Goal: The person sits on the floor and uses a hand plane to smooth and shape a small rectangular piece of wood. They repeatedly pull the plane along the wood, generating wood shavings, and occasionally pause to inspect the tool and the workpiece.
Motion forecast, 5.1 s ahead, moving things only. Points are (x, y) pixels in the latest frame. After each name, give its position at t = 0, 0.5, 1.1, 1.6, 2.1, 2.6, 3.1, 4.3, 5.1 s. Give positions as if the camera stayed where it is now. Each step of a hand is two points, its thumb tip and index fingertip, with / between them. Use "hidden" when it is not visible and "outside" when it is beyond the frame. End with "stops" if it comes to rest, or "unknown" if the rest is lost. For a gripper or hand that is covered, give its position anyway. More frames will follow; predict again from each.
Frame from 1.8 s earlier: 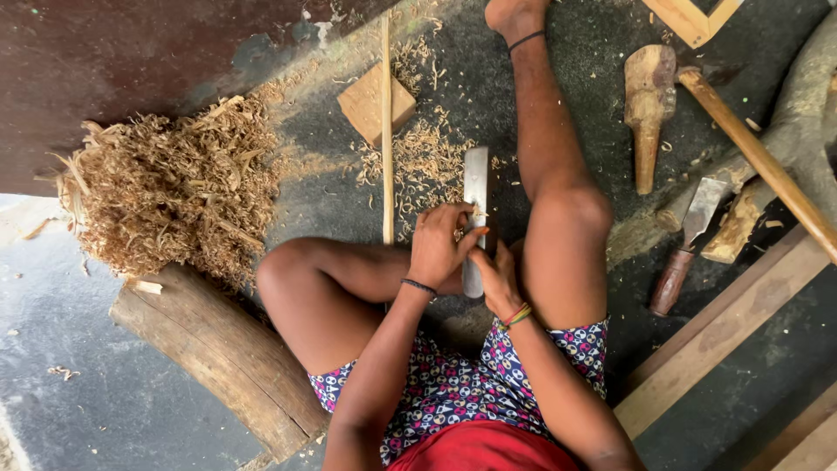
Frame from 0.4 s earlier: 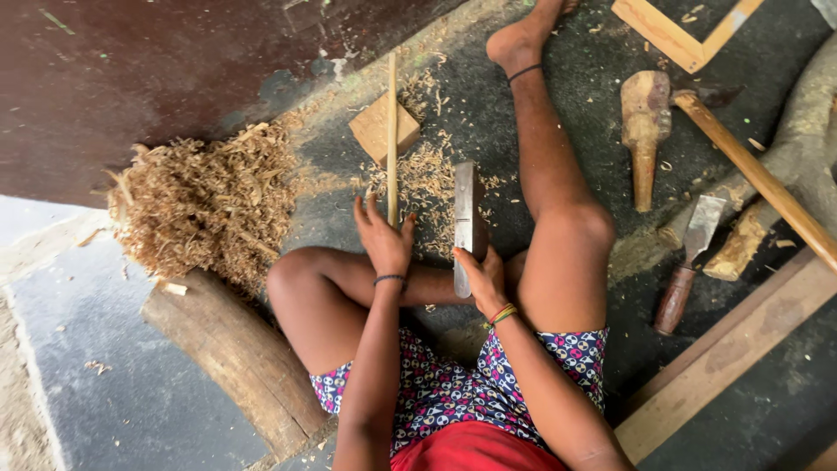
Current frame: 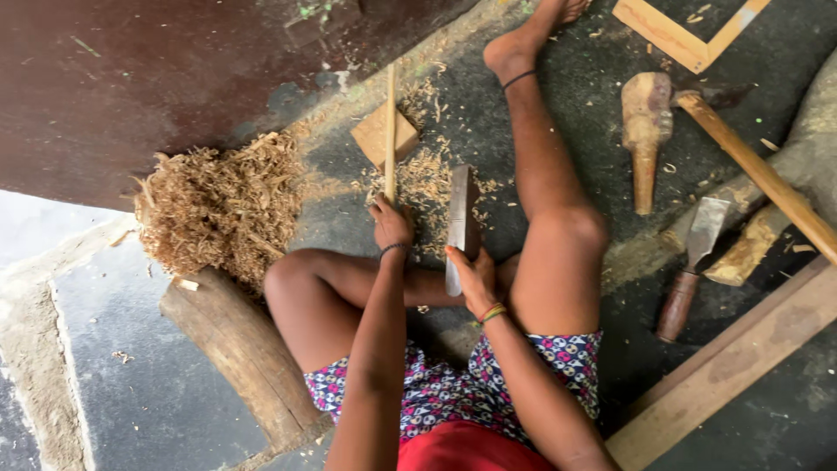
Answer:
metal hand plane: (462, 229) (475, 230) (483, 225) (477, 219) (462, 221) (460, 222) (466, 224) (464, 222) (401, 193)
thin wooden strip: (390, 144) (390, 145) (394, 149) (398, 157) (395, 145) (404, 141) (405, 146) (398, 148) (399, 168)
left hand: (408, 208)/(381, 197) (392, 211)/(383, 203) (382, 214)/(378, 217) (387, 220)/(383, 224) (399, 199)/(384, 203) (397, 201)/(391, 200) (395, 199)/(395, 206) (394, 200)/(383, 206) (408, 156)/(399, 116)
right hand: (449, 249)/(457, 245) (464, 248)/(466, 242) (471, 241)/(472, 238) (464, 237)/(467, 234) (452, 239)/(458, 236) (456, 238)/(463, 234) (464, 237)/(473, 231) (458, 243)/(467, 240) (388, 213)/(413, 203)

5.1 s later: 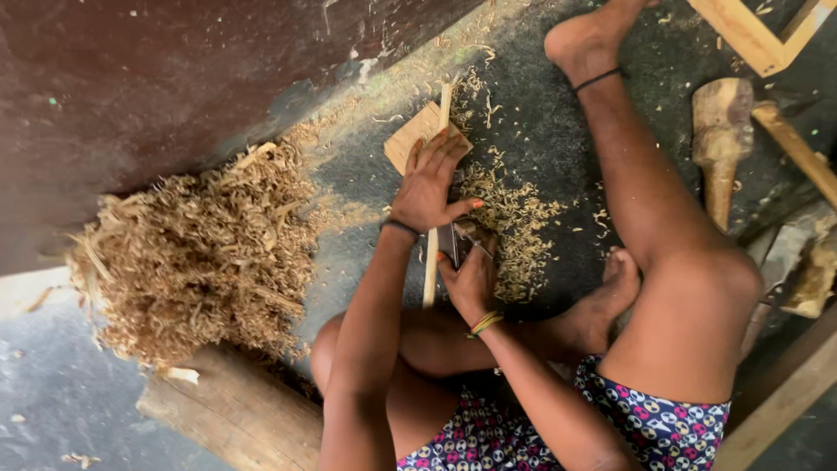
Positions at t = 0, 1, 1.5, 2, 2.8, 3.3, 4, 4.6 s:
metal hand plane: (460, 237) (464, 187) (453, 226) (466, 175) (476, 156) (469, 147) (477, 125) (582, 226)
thin wooden strip: (437, 196) (437, 196) (437, 196) (437, 196) (437, 196) (437, 196) (437, 196) (435, 163)
left hand: (478, 196)/(462, 142) (478, 154)/(476, 129) (464, 187)/(464, 169) (481, 123)/(477, 120) (492, 105)/(486, 108) (481, 94)/(473, 99) (467, 121)/(468, 96) (437, 239)/(416, 215)
right hand: (438, 255)/(467, 241) (447, 219)/(475, 194) (441, 260)/(466, 226) (453, 207)/(476, 174) (459, 192)/(474, 175) (455, 188)/(469, 166) (466, 169)/(477, 149) (603, 261)/(571, 233)

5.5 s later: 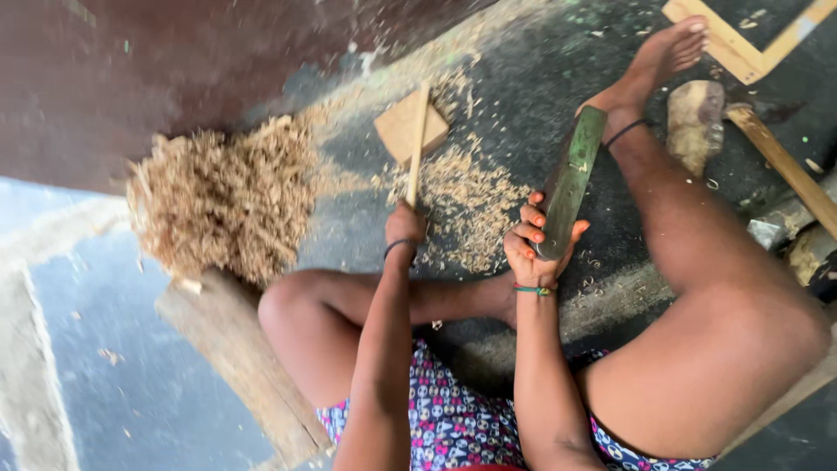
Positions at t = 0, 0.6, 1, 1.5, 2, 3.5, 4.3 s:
metal hand plane: (570, 183) (504, 188) (516, 188) (517, 176) (468, 191) (473, 191) (455, 181)
left hand: (416, 211)/(406, 210) (429, 206)/(409, 199) (422, 209)/(411, 213) (436, 207)/(422, 212) (449, 190)/(448, 168) (449, 198)/(446, 190) (400, 122)/(395, 115)
right hand: (588, 226)/(540, 198) (528, 235)/(479, 213) (541, 231)/(490, 217) (542, 210)/(494, 207) (471, 240)/(456, 225) (459, 237)/(479, 211) (442, 216)/(466, 193)

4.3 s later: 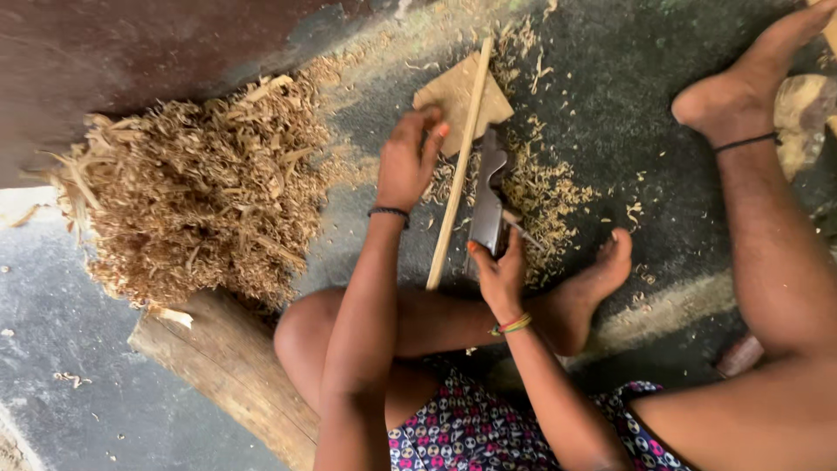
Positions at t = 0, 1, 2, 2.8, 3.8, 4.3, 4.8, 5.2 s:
metal hand plane: (489, 199) (535, 242) (516, 227) (540, 234) (460, 208) (461, 235) (484, 150) (467, 234)
thin wooden strip: (462, 162) (442, 154) (452, 137) (464, 147) (454, 144) stops
left hand: (441, 130)/(433, 115) (436, 206)/(421, 216) (451, 189)/(439, 194) (459, 200)/(443, 201) (483, 167)/(480, 149) (481, 195)/(478, 175) (501, 100)/(500, 89) (482, 194)/(482, 184)
right hand: (471, 241)/(500, 215) (515, 275)/(531, 256) (498, 261)/(513, 242) (518, 266)/(534, 250) (445, 244)/(470, 222) (449, 265)/(475, 236) (468, 176)/(488, 166) (452, 263)/(480, 237)

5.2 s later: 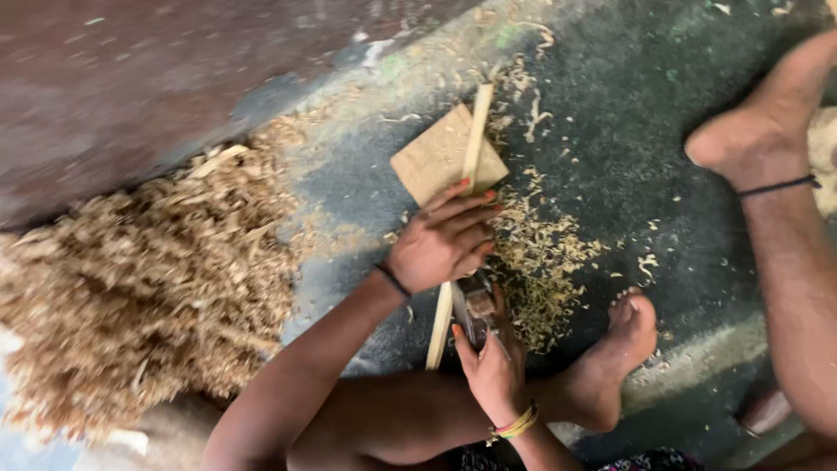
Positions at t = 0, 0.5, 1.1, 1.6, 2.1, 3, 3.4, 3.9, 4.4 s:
metal hand plane: (472, 293) (484, 194) (492, 201) (472, 253) (474, 235) (484, 202) (488, 160) (475, 212) (506, 107)
left hand: (488, 246)/(487, 232) (507, 132)/(500, 130) (509, 135)/(517, 122) (491, 186)/(487, 190) (482, 184)/(480, 175) (492, 132)/(485, 139) (497, 98)/(493, 95) (483, 157)/(475, 158) (507, 33)/(505, 21)
right hand: (457, 326)/(487, 295) (469, 232)/(491, 217) (475, 237)/(502, 210) (454, 286)/(495, 245) (467, 273)/(498, 229) (476, 239)/(513, 193) (478, 200)/(514, 153) (473, 256)/(503, 207) (509, 150)/(529, 110)

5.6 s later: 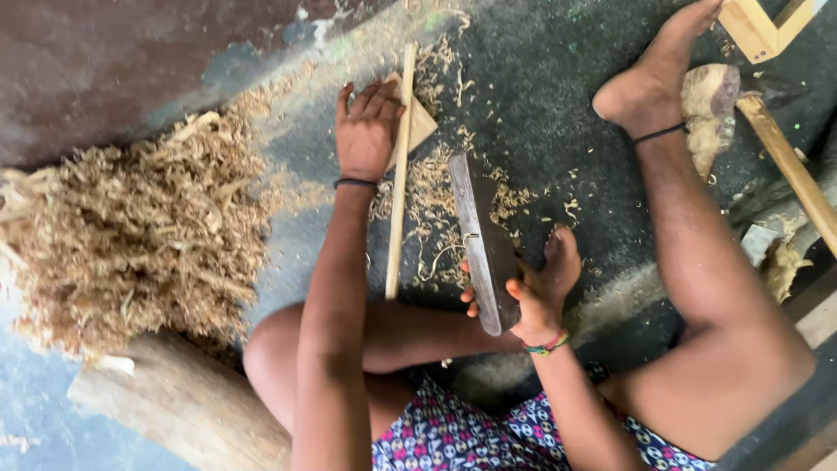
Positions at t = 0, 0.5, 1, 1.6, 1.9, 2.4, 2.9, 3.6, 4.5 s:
metal hand plane: (483, 242) (527, 284) (491, 288) (496, 267) (499, 268) (492, 274) (488, 277) (485, 280) (534, 336)
left hand: (400, 110)/(395, 101) (478, 272)/(462, 253) (472, 287)/(467, 291) (458, 271)/(450, 274) (439, 260)/(433, 252) (480, 269)/(469, 264) (474, 278)/(468, 272) (467, 292)/(461, 291) (500, 296)/(505, 294)
right hand: (517, 286)/(483, 245) (543, 331)/(516, 282) (503, 326)/(480, 294) (511, 302)/(483, 281) (512, 304)/(486, 282) (506, 313)/(483, 285) (502, 316)/(481, 288) (499, 318)/(478, 288) (588, 400)/(513, 373)

